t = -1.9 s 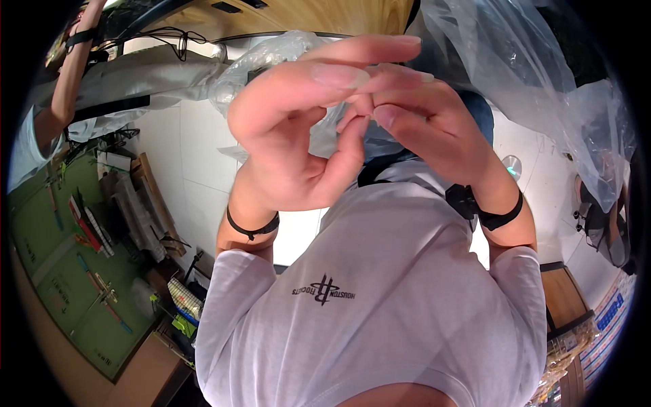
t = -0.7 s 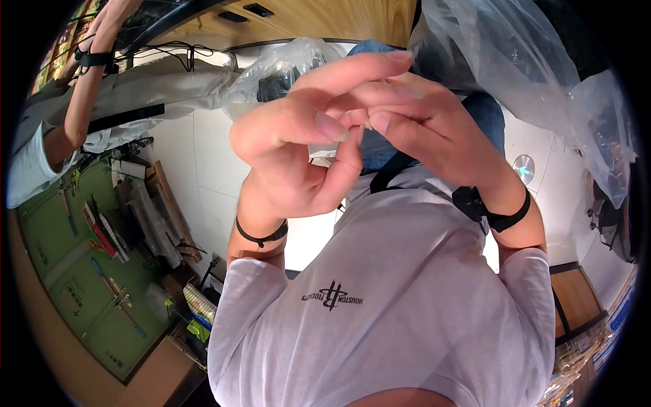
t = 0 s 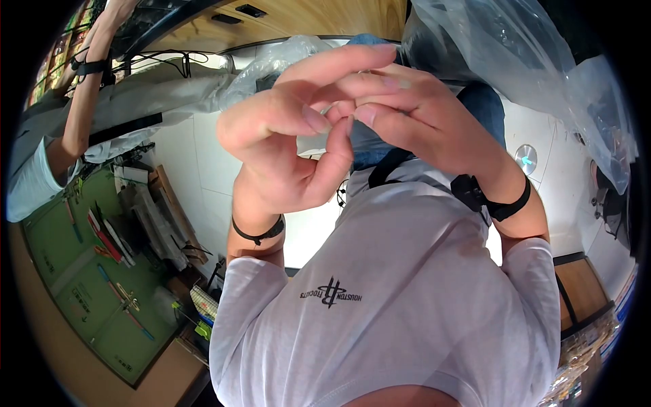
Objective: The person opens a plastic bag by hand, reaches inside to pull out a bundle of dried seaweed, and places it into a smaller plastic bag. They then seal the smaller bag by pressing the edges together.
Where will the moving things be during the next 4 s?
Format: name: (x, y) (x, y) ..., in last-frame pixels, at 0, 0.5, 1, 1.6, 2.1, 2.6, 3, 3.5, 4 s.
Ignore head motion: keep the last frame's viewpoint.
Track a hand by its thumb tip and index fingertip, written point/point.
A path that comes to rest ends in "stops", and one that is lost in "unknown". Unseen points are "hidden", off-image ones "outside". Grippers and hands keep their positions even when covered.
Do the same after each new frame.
small clear plastic bag: (360, 140) (363, 141) (361, 147) (370, 130) (369, 143) (361, 141) (352, 104) (334, 37) outside
left hand: (353, 107)/(315, 102) (356, 111)/(323, 105) (350, 115)/(304, 113) (359, 103)/(313, 99) (357, 112)/(313, 110) (351, 106)/(303, 107) (344, 70)/(301, 64) (321, 13)/(283, 2) outside
right hand: (369, 114)/(334, 98) (370, 114)/(337, 104) (367, 121)/(329, 102) (381, 113)/(353, 100) (374, 117)/(365, 117) (365, 118)/(359, 117) (358, 82)/(348, 82) (339, 18)/(343, 28) outside

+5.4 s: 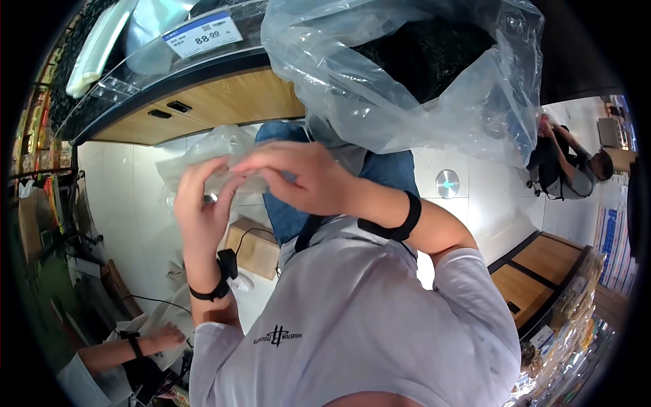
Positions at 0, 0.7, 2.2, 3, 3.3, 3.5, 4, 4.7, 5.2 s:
small clear plastic bag: (239, 181) (243, 167) (178, 179) (212, 203) (206, 207) (203, 159) (211, 163) (213, 172) (239, 164)
left hand: (241, 178)/(223, 151) (194, 170)/(187, 165) (113, 220)/(116, 210) (171, 221)/(168, 215) (186, 240)/(177, 245) (220, 237)/(183, 203) (210, 183)/(186, 168) (181, 190)/(180, 194) (266, 178)/(259, 182)
right hand: (267, 168)/(245, 163) (283, 142)/(272, 144) (256, 132)/(248, 115) (240, 137)/(236, 160) (219, 145)/(215, 158) (199, 142)/(204, 147) (196, 182)/(214, 175) (256, 143)/(266, 131) (239, 133)/(236, 98)

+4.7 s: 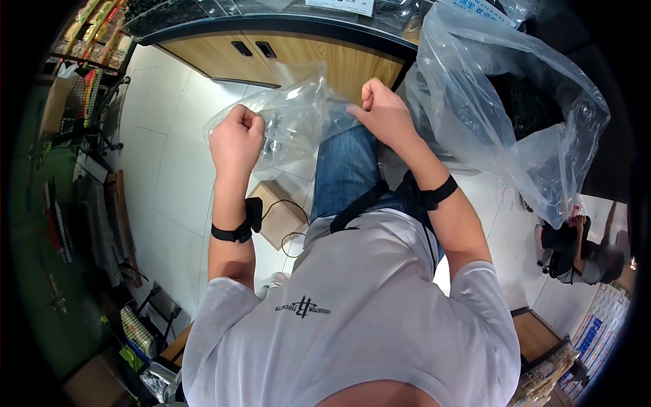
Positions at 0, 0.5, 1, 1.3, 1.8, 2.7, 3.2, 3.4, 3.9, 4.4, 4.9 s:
small clear plastic bag: (300, 114) (332, 118) (328, 123) (334, 129) (343, 140) (363, 167) (354, 155) (340, 156) (333, 160) (344, 162) (320, 132)
left hand: (259, 116)/(254, 120) (353, 143)/(344, 143) (360, 158)/(352, 155) (339, 158)/(328, 157) (339, 164)/(333, 131) (364, 169)/(380, 100) (360, 147)/(357, 90) (353, 144)/(344, 85) (338, 141)/(332, 93) (313, 148)/(326, 103) (264, 113)/(265, 114)
right hand: (352, 108)/(366, 102) (344, 91)/(356, 59) (360, 87)/(340, 77) (366, 89)/(351, 81) (368, 95)/(359, 91) (380, 121)/(378, 111) (383, 159)/(379, 152) (378, 180)/(376, 156) (376, 189)/(374, 175) (396, 172)/(393, 166) (387, 153)/(384, 150)

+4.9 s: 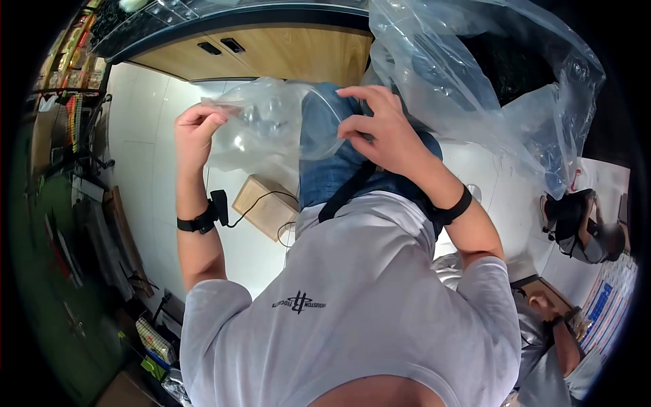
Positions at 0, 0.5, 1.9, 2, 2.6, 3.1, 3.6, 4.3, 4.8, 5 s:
small clear plastic bag: (280, 124) (306, 129) (379, 115) (438, 107) (416, 120) (403, 119) (401, 126) (400, 126) (403, 125) (407, 123)
round bundle of dried seaweed: (509, 66) (509, 66) (509, 66) (509, 66) (517, 74) (511, 69) (506, 68) (503, 66) (517, 60) (528, 69)
left hand: (223, 114)/(224, 115) (270, 124)/(273, 117) (367, 47)/(374, 32) (450, 48)/(469, 34) (441, 84)/(465, 73) (432, 84)/(455, 72) (429, 83)/(449, 72) (424, 81)/(444, 69) (428, 81)/(448, 68) (433, 79)/(450, 65)
right hand: (355, 134)/(349, 132) (355, 140)/(347, 135) (444, 60)/(452, 59) (444, 63)/(453, 61) (462, 69)/(464, 62) (475, 70)/(483, 61) (471, 74)/(483, 58) (492, 81)/(498, 50) (499, 85)/(512, 45) (537, 92)/(555, 63)

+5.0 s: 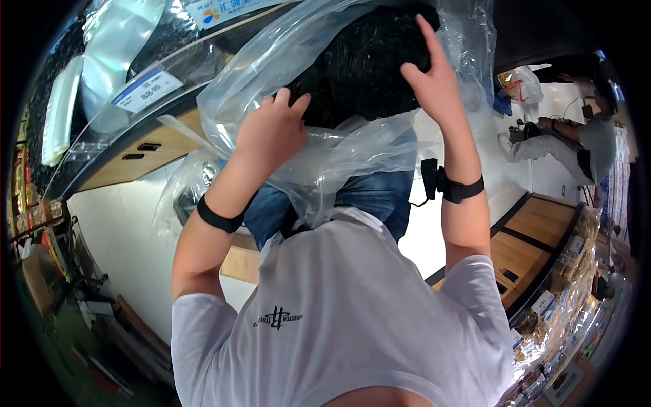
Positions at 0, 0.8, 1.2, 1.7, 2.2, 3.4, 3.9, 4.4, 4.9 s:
small clear plastic bag: (293, 175) (303, 155) (310, 152) (313, 155) (304, 160) (334, 167) (329, 168) (313, 166) (294, 176)
round bundle of dried seaweed: (368, 63) (410, 66) (414, 64) (405, 58) (374, 40) (376, 59) (368, 51) (355, 51) (414, 44)
left hand: (297, 119)/(308, 94) (321, 84)/(312, 68) (321, 86)/(317, 77) (313, 89)/(313, 88) (306, 99)/(305, 97) (340, 94)/(329, 100) (325, 99)/(318, 106) (311, 101)/(306, 82) (300, 110)/(296, 64)
right hand: (406, 65)/(416, 17) (451, 93)/(486, 61) (453, 95)/(494, 66) (452, 94)/(493, 63) (420, 75)/(465, 46) (375, 130)/(363, 107) (364, 131)/(354, 111) (362, 122)/(355, 100) (436, 88)/(451, 60)

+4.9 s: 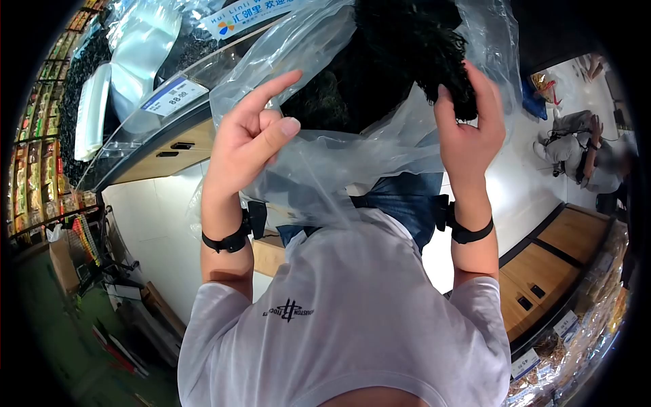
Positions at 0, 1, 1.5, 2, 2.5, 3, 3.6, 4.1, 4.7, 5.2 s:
small clear plastic bag: (295, 181) (269, 188) (280, 193) (301, 179) (306, 182) (306, 186) (306, 185) (315, 172) (305, 173) (306, 173)
round bundle of dried seaweed: (419, 43) (393, 39) (396, 51) stops
left hand: (297, 119)/(297, 73) (270, 131)/(273, 86) (278, 133)/(284, 97) (321, 121)/(334, 100) (315, 135)/(334, 109) (313, 136)/(331, 111) (314, 132)/(328, 107) (324, 113)/(350, 84) (317, 124)/(343, 96) (316, 125)/(340, 95)
right hand: (444, 88)/(454, 56) (393, 52)/(411, 9) (350, 93)/(359, 79) (344, 117)/(355, 82) (357, 113)/(362, 81) (362, 108)/(365, 77) (359, 106)/(357, 79) (370, 99)/(367, 76) (343, 86)/(358, 74) (355, 81)/(361, 72)

